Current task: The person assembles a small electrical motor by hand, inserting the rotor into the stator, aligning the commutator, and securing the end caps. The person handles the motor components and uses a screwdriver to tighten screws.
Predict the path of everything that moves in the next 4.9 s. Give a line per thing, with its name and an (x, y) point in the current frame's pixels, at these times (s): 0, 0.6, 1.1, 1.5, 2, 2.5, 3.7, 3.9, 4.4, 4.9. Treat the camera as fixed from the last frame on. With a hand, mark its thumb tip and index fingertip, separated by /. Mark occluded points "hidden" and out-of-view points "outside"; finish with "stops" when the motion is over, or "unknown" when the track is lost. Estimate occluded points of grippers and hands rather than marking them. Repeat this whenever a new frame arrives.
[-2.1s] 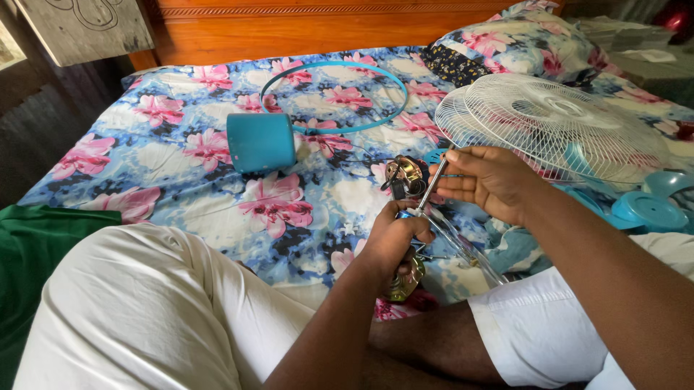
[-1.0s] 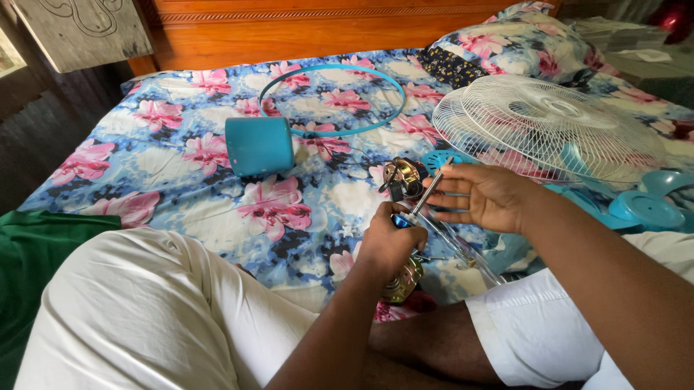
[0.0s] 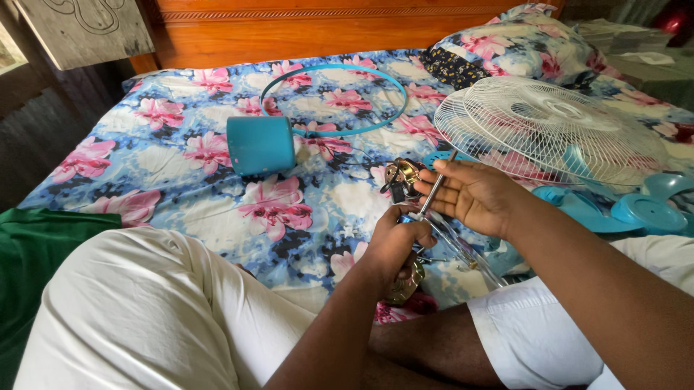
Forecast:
left hand: (425, 236)/(420, 212) (422, 232)/(413, 207) (419, 238)/(415, 212) (414, 230)/(409, 209) (417, 232)/(410, 205) (416, 235)/(415, 210) (410, 222)/(422, 223) stops
right hand: (442, 163)/(435, 168) (451, 151)/(429, 159) (433, 172)/(421, 177) (419, 181)/(404, 186) (426, 182)/(425, 186) (418, 206)/(419, 214) (418, 191)/(412, 208) (423, 188)/(414, 207) (424, 191)/(419, 209) (421, 200)/(412, 208)

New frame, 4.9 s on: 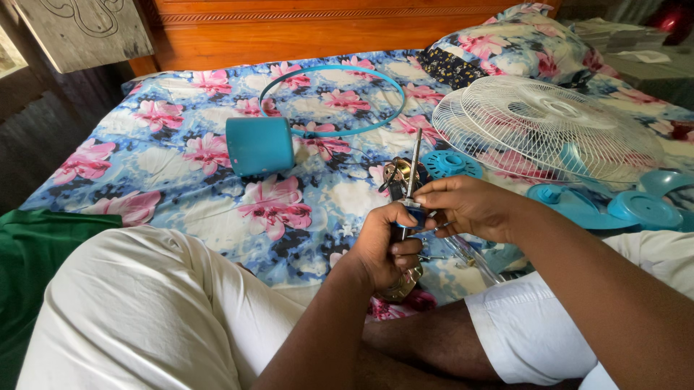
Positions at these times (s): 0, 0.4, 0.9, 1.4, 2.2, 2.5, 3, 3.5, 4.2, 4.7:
blue motor rotor with steel shaft: (410, 214) (402, 210) (401, 212) (400, 211) (342, 188) (344, 189) (354, 186) (355, 183) (368, 183) (378, 184)
left hand: (408, 220)/(419, 215) (408, 216)/(412, 210) (408, 216)/(412, 211) (408, 214)/(411, 214) (356, 182)/(339, 182) (358, 179)/(338, 181) (358, 179)/(344, 183) (356, 178)/(347, 182) (390, 183)/(375, 168) (402, 192)/(384, 167)
right hand: (420, 198)/(410, 206) (419, 185)/(415, 203) (419, 183)/(407, 200) (420, 173)/(414, 200) (371, 229)/(368, 224) (369, 224)/(367, 220) (407, 190)/(407, 184) (404, 192)/(402, 187) (414, 192)/(412, 186) (412, 197)/(408, 192)

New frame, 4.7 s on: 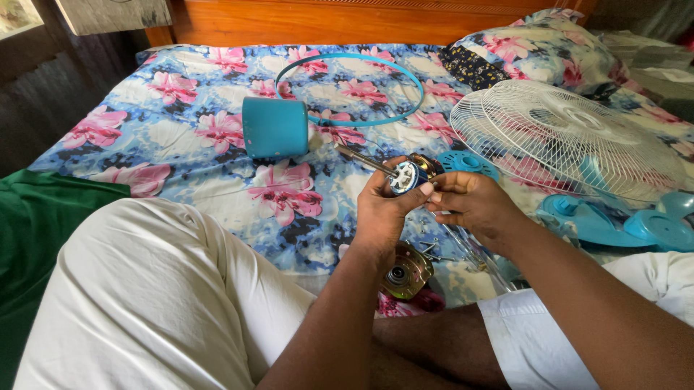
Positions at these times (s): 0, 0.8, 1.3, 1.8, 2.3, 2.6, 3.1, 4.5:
small white plastic spacer: (429, 193) (430, 195) (430, 189) (433, 183) (427, 197) (424, 205) (415, 195) (407, 177)
left hand: (428, 188)/(411, 161) (430, 191)/(414, 160) (421, 204)/(410, 158) (412, 213)/(409, 157) (425, 198)/(416, 159) (427, 186)/(418, 163) (402, 176)/(400, 178) (382, 170)/(426, 179)
right hand: (434, 195)/(430, 189) (431, 194)/(429, 190) (436, 189)/(431, 182) (442, 185)/(435, 178) (429, 203)/(420, 195) (425, 210)/(420, 206) (426, 197)/(420, 194) (414, 185)/(415, 175)

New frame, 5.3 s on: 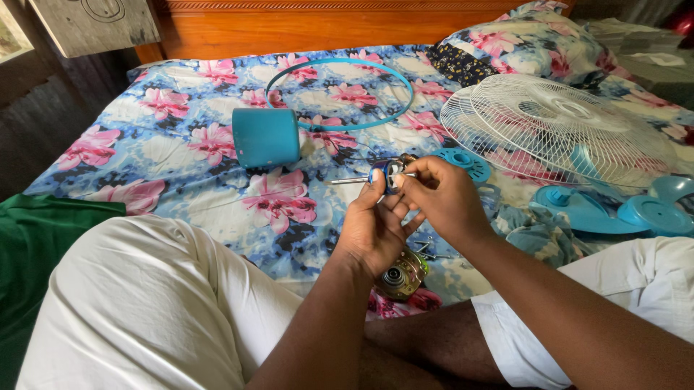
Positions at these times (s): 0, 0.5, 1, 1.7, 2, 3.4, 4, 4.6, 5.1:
blue motor rotor with steel shaft: (381, 179) (384, 175) (386, 174) (394, 172) (388, 173) (382, 174) (383, 175) (387, 178) (390, 178)
small white plastic spacer: (395, 178) (399, 176) (403, 174) (408, 177) (411, 179) (414, 180) (409, 175) stops
left hand: (376, 172)/(394, 177) (382, 171)/(391, 175) (384, 170)/(395, 174) (398, 180)/(388, 161) (389, 175)/(381, 164) (387, 176)/(374, 164) (385, 172)/(379, 167) (387, 171)/(393, 180) (389, 174)/(393, 181)
right hand: (398, 180)/(402, 180) (403, 173)/(404, 182) (407, 171)/(406, 182) (414, 179)/(409, 174) (414, 180)/(413, 174) (419, 183)/(415, 170) (419, 179)/(417, 171) (412, 179)/(408, 175) (411, 174)/(413, 189)

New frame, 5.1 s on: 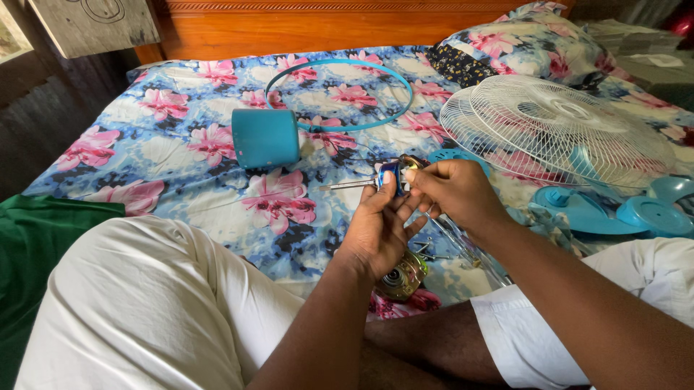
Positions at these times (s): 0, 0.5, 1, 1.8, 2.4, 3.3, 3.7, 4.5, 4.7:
blue motor rotor with steel shaft: (389, 179) (389, 178) (391, 179) (357, 192) (368, 191) (376, 192) (382, 194) stops
left hand: (389, 174)/(393, 181) (389, 174)/(394, 182) (388, 173)/(391, 177) (348, 172)/(353, 176) (370, 178)/(356, 178) (376, 176)/(364, 179) (381, 180)/(369, 179) (383, 177)/(379, 182) (383, 178)/(379, 182)
right hand: (410, 174)/(413, 190) (412, 172)/(417, 197) (427, 166)/(422, 204) (389, 236)/(384, 226) (403, 182)/(399, 182) (399, 193)/(393, 183) (401, 185)/(396, 195) (402, 200)/(400, 190) (403, 197)/(401, 190)

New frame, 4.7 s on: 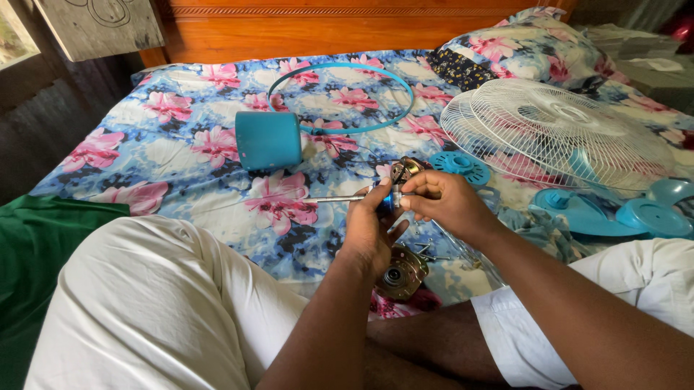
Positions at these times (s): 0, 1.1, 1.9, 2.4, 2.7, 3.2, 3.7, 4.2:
blue motor rotor with steel shaft: (386, 199) (388, 202) (389, 203) (421, 228) (422, 219) (443, 190) (442, 184) (441, 190)
brass motor end cap: (399, 274) (399, 274) (399, 274) (399, 274) (399, 274) (402, 279) (388, 224) (382, 205)
left hand: (385, 181)/(381, 185) (387, 185)/(383, 189) (388, 186)/(395, 189) (419, 182)/(416, 241) (371, 162)/(389, 192) (378, 260)/(371, 253) (376, 215)/(379, 224) (369, 205)/(363, 202)
right hand: (406, 200)/(403, 193) (409, 193)/(404, 198) (429, 171)/(416, 187) (425, 187)/(409, 225) (423, 192)/(404, 211) (454, 174)/(447, 180) (459, 167)/(445, 175) (454, 168)/(441, 178)

